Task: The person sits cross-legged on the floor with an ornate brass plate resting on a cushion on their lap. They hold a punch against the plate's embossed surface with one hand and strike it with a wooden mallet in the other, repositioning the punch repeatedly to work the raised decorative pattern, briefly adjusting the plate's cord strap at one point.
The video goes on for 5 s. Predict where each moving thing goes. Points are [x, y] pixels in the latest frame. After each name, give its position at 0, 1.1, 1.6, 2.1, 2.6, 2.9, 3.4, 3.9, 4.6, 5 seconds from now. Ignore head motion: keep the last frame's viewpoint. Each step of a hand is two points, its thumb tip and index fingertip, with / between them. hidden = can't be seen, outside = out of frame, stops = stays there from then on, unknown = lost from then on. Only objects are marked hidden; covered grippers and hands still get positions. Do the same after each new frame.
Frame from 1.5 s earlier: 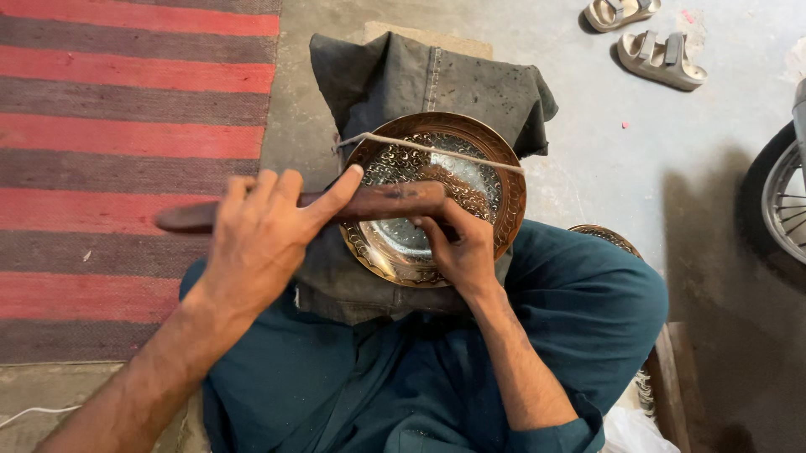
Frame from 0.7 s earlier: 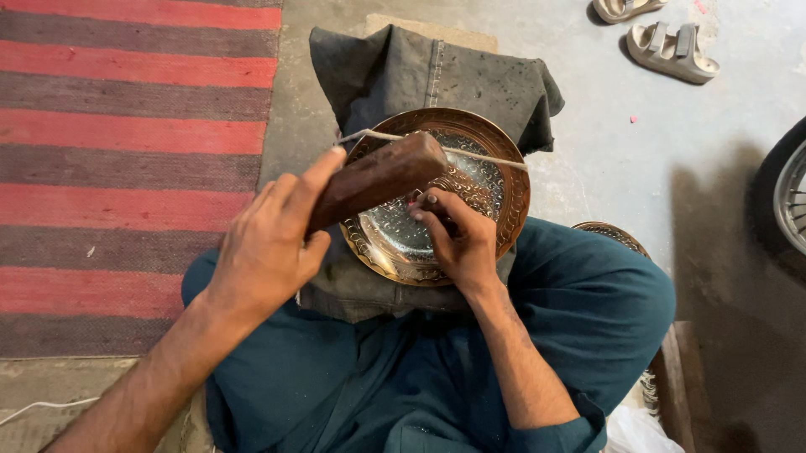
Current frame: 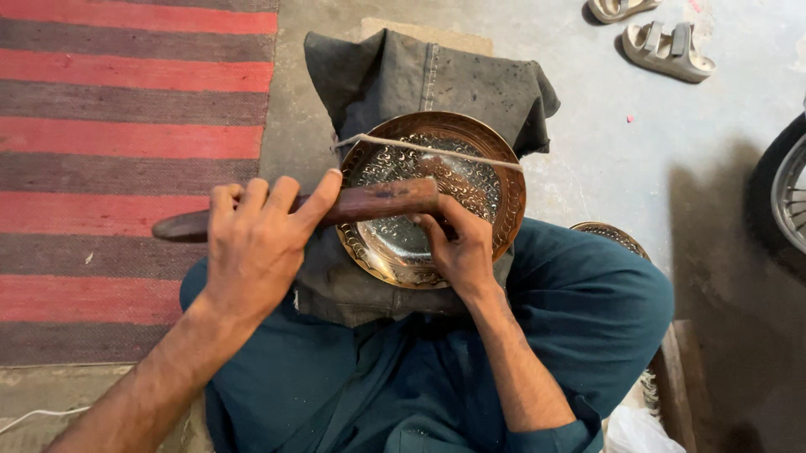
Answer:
dark wooden mallet stick: [302, 210] [278, 162] [257, 221] [293, 366] [313, 376] [313, 376] [340, 372] [227, 438] [245, 275] [264, 263]
small metal punch with red band: hidden [394, 181] [428, 181] [538, 179] [510, 168] [499, 151] [400, 237] [384, 241] [397, 233] [404, 229]
ornate engraved brass plate: [431, 200] [431, 200] [431, 200] [431, 200] [385, 190] [379, 202] [396, 235] stops
left hand: [300, 217]/[336, 169] [278, 200]/[300, 136] [256, 267]/[255, 202] [310, 356]/[283, 318] [309, 234]/[298, 218] [286, 175]/[287, 151] [342, 402]/[330, 356] outside/[236, 402] [259, 256]/[314, 208] [255, 282]/[280, 201]
right hand: [420, 216]/[420, 201] [392, 197]/[392, 179] [426, 186]/[429, 171] [533, 174]/[546, 162] [496, 171]/[496, 150] [491, 163]/[494, 142] [398, 253]/[398, 233] [385, 253]/[384, 236] [401, 250]/[405, 234] [398, 246]/[398, 225]

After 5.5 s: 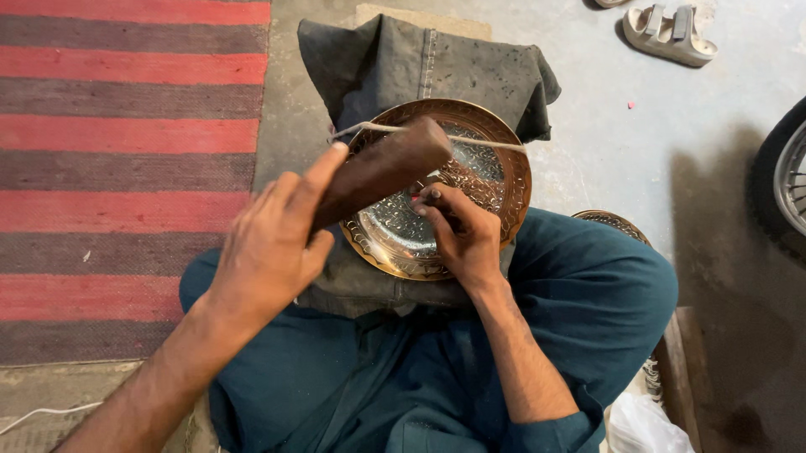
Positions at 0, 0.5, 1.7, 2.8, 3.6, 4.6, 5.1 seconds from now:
dark wooden mallet stick: [334, 195] [312, 207] [310, 195] [252, 337] [272, 345] [269, 255] [257, 248]
small metal punch with red band: [426, 196] hidden hidden [532, 190] [395, 223] hidden hidden
left hand: [322, 225]/[340, 149] [311, 210]/[347, 158] [309, 203]/[346, 147] [287, 354]/[262, 325] [302, 360]/[278, 333] [276, 279]/[289, 199] [268, 265]/[293, 198]
right hand: [426, 208]/[428, 191] [426, 210]/[430, 196] [424, 208]/[422, 193] [524, 190]/[534, 171] [394, 239]/[388, 220] [391, 246]/[388, 226] [391, 249]/[388, 231]

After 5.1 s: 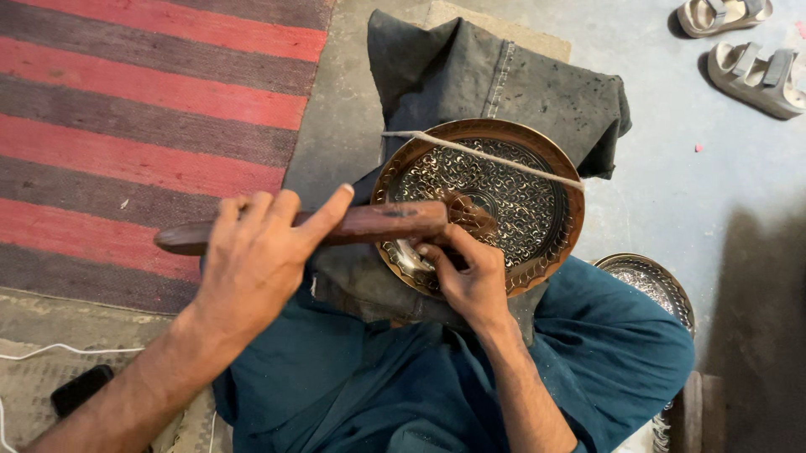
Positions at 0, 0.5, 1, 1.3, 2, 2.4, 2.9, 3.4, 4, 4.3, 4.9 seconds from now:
dark wooden mallet stick: [306, 228] [330, 216] [322, 246] [329, 232] [325, 239] [323, 240] [325, 248] [317, 301] [323, 253] [337, 260] [331, 258]
left hand: [306, 242]/[345, 182] [305, 250]/[335, 183] [316, 291]/[322, 213] [318, 272]/[312, 194] [304, 263]/[330, 202] [305, 258]/[329, 200] [310, 263]/[319, 201] [324, 334]/[304, 287] [324, 287]/[315, 217] [324, 284]/[332, 216] [327, 276]/[331, 214]

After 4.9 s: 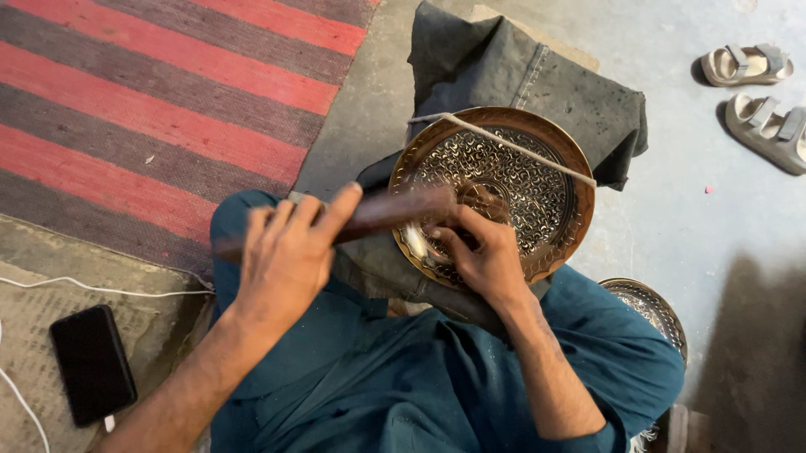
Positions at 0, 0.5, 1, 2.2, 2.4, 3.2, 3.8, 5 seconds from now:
dark wooden mallet stick: [340, 223] [337, 216] [341, 204] [338, 216] [339, 220] [352, 209] [338, 213] [348, 227]
left hand: [333, 242]/[347, 178] [326, 232]/[348, 177] [330, 236]/[345, 175] [327, 232]/[347, 176] [324, 239]/[350, 183] [331, 241]/[358, 176] [334, 246]/[326, 180] [326, 257]/[347, 190]
right hand: [437, 233]/[437, 215] [439, 231]/[440, 212] [440, 231]/[438, 210] [440, 232]/[437, 208] [442, 231]/[438, 205] [438, 232]/[439, 214] [438, 235]/[437, 213] [451, 231]/[457, 209]

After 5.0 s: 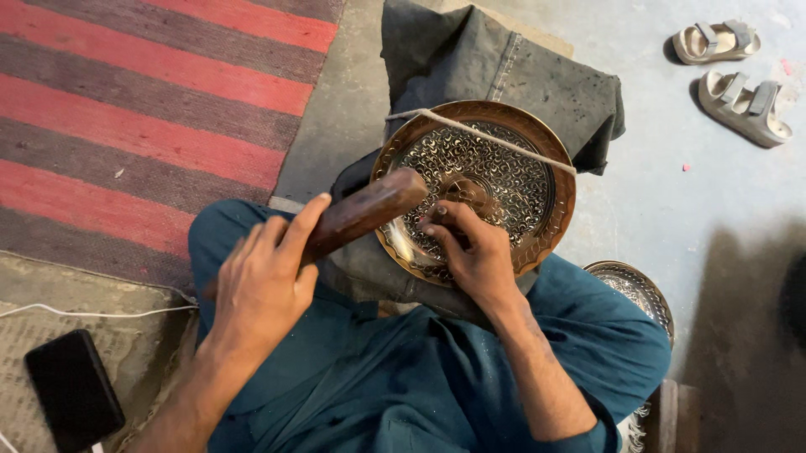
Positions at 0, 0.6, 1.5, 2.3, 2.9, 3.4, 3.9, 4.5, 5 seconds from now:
dark wooden mallet stick: [325, 233] [324, 222] [338, 209] [332, 208] [326, 212] [286, 276] [321, 246] [345, 219] [336, 223]
left hand: [305, 265]/[321, 195] [314, 237]/[347, 176] [320, 237]/[339, 174] [322, 239]/[338, 173] [316, 229]/[334, 172] [310, 297]/[289, 257] [316, 277]/[306, 224] [323, 247]/[340, 182] [322, 238]/[345, 181]

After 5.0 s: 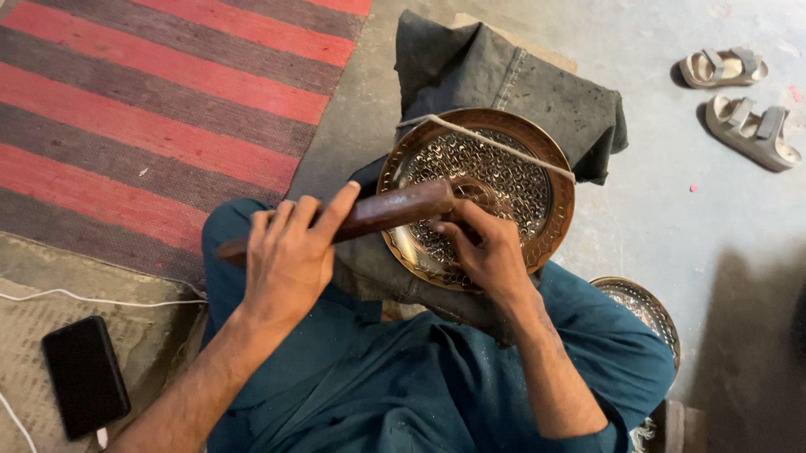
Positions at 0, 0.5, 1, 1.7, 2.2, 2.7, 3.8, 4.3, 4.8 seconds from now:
dark wooden mallet stick: [340, 221] [351, 212] [340, 220] [346, 214] [345, 225] [350, 221] [298, 252] [333, 249] [357, 210]
small metal punch with red band: [441, 214] [442, 214] [442, 214] [442, 215] hidden hidden [474, 204] [454, 210] [454, 212]
left hand: [327, 237]/[350, 181] [335, 238]/[347, 176] [331, 237]/[348, 182] [334, 237]/[347, 180] [340, 247]/[347, 184] [340, 248]/[352, 190] [324, 281]/[305, 245] [338, 276]/[322, 229] [347, 239]/[350, 180]
right hand: [438, 226]/[440, 209] [443, 227]/[441, 210] [441, 227]/[439, 207] [443, 227]/[440, 204] [444, 229]/[439, 205] [445, 226]/[441, 202] [475, 218]/[474, 201] [453, 223]/[454, 204] [453, 225]/[454, 206]

